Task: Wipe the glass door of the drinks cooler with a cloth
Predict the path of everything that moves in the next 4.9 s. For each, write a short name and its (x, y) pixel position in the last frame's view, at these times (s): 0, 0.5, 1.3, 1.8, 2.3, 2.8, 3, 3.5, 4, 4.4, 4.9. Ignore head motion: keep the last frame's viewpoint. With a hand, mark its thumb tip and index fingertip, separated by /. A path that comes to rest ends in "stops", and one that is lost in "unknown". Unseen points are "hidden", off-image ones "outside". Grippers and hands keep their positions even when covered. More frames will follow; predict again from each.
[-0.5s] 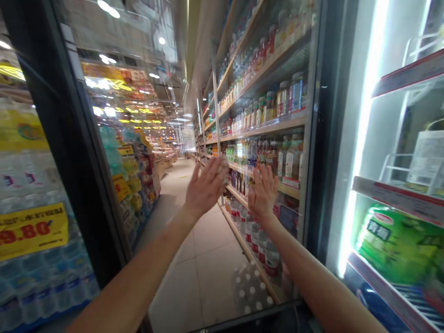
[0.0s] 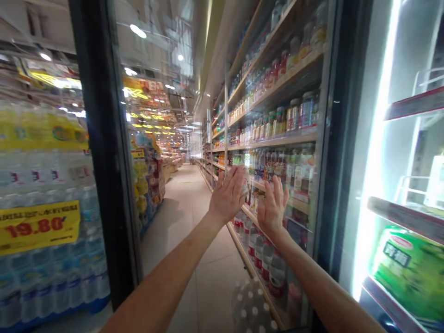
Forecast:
white patterned cloth: (241, 179) (228, 185) (306, 183) (303, 195) (258, 206) (235, 221) (283, 215) (258, 222) (242, 231) (258, 217) (299, 189)
left hand: (246, 193)/(247, 172) (201, 196)/(194, 175) (203, 196)/(196, 177) (202, 207)/(197, 191) (202, 216)/(199, 200) (202, 217)/(199, 201) (202, 220)/(199, 204) (202, 226)/(199, 210) (202, 228)/(200, 211) (202, 229)/(200, 212) (201, 221)/(202, 205)
right hand: (260, 198)/(263, 179) (233, 188)/(232, 173) (299, 187)/(307, 173) (293, 202)/(301, 186) (254, 223)/(253, 208) (235, 236)/(232, 222) (274, 227)/(277, 211) (256, 238)/(254, 224) (243, 247)/(238, 234) (251, 231)/(252, 213) (293, 194)/(303, 179)

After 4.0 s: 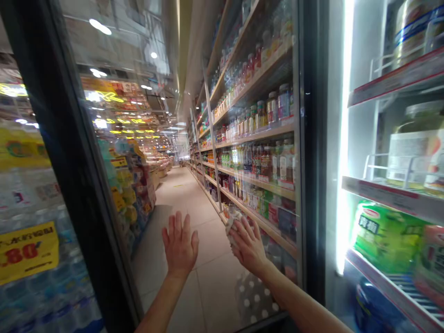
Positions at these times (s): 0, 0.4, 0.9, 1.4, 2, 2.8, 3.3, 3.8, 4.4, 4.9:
white patterned cloth: (234, 228) (248, 211) (283, 179) (280, 147) (269, 126) (194, 130) (171, 128) (120, 150) (153, 202) (202, 196)
left hand: (194, 231)/(188, 215) (194, 232)/(188, 216) (191, 224)/(190, 208) (189, 185)/(182, 168) (169, 174)/(161, 156) (153, 172)/(142, 153) (143, 172)/(135, 151) (109, 187)/(101, 164) (122, 200)/(116, 177) (181, 214)/(181, 194)
right hand: (236, 243)/(230, 231) (243, 226)/(242, 209) (278, 185)/(285, 170) (275, 154)/(282, 138) (264, 132)/(270, 116) (196, 148)/(186, 129) (179, 150)/(168, 129) (130, 170)/(112, 152) (171, 218)/(148, 211) (211, 215)/(198, 203)

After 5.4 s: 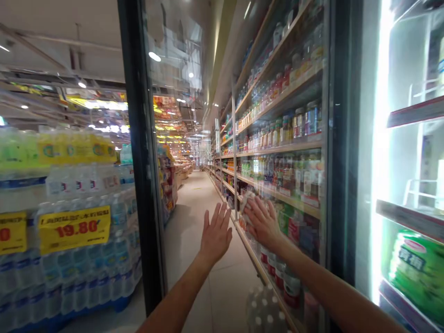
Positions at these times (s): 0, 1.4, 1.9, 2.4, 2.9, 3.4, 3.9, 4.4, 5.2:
white patterned cloth: (248, 205) (320, 207) (297, 213) (255, 212) (227, 221) (200, 229) (176, 240) (178, 232) (243, 195)
left hand: (230, 227)/(230, 209) (265, 240)/(268, 222) (246, 245)/(246, 226) unknown
right hand: (249, 224)/(243, 210) (313, 220)/(319, 204) (291, 229)/(291, 213) (255, 231)/(250, 218) (231, 241)/(222, 228) (207, 249)/(195, 237) (182, 256)/(171, 245) (190, 243)/(177, 236) (245, 211)/(241, 198)

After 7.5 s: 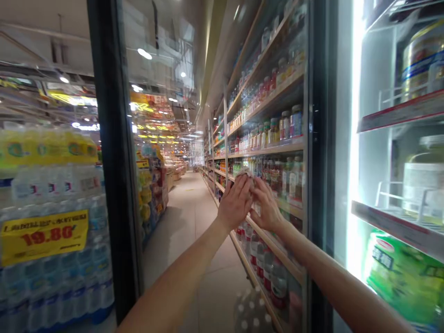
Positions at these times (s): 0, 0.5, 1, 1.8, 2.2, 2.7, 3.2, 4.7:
white patterned cloth: (246, 182) (203, 175) (202, 183) (208, 188) (175, 193) (178, 190) (192, 175) (186, 157)
left hand: (251, 199)/(251, 181) (210, 187)/(211, 176) (205, 195)/(208, 185) (207, 202)/(212, 192) (185, 208)/(186, 195) (187, 205)/(188, 192) (197, 188)/(199, 176) (196, 169)/(193, 156)
right hand: (252, 206)/(251, 186) (269, 188)/(272, 173) (266, 190)/(273, 174) (266, 190)/(273, 175) (266, 190)/(273, 175) (266, 190)/(273, 175) (266, 190)/(272, 175) (249, 179)/(251, 163)

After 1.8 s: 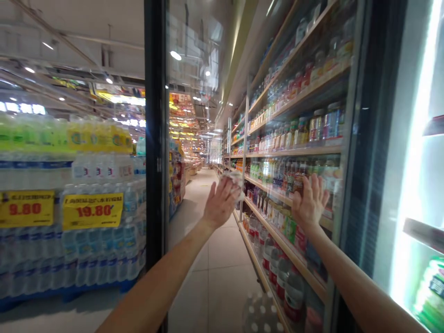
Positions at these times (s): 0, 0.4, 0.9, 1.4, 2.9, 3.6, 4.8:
white patterned cloth: (233, 184) (202, 186) (205, 183) (219, 170) (215, 151) (242, 158) (249, 172)
left hand: (231, 198)/(237, 188) (210, 201)/(211, 188) (212, 198)/(214, 186) (223, 183)/(225, 171) (223, 164)/(221, 151) (243, 171)/(246, 158) (247, 187)/(252, 175)
right hand: (294, 192)/(303, 177) (294, 192)/(303, 177) (294, 192)/(304, 177) (294, 192)/(303, 177) (276, 179)/(280, 163) stops

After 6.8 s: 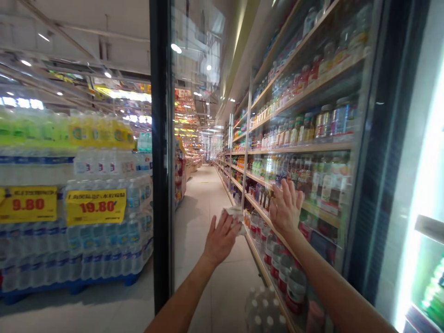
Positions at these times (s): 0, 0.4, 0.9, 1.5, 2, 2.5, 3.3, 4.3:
white patterned cloth: (234, 220) (218, 214) (204, 217) (210, 213) (207, 197) (264, 199) (305, 213) (323, 214)
left hand: (231, 233)/(238, 224) (222, 229)/(225, 216) (210, 231)/(210, 217) (215, 225)/(217, 212) (217, 212)/(216, 198) (269, 219)/(268, 202) (233, 218)/(235, 204) (233, 219)/(235, 204)
right hand: (272, 201)/(273, 184) (272, 202)/(273, 185) (281, 211)/(283, 196) (281, 211)/(283, 195) (282, 212)/(283, 196) (276, 222)/(270, 204) (295, 225)/(301, 211) (313, 222)/(319, 209)

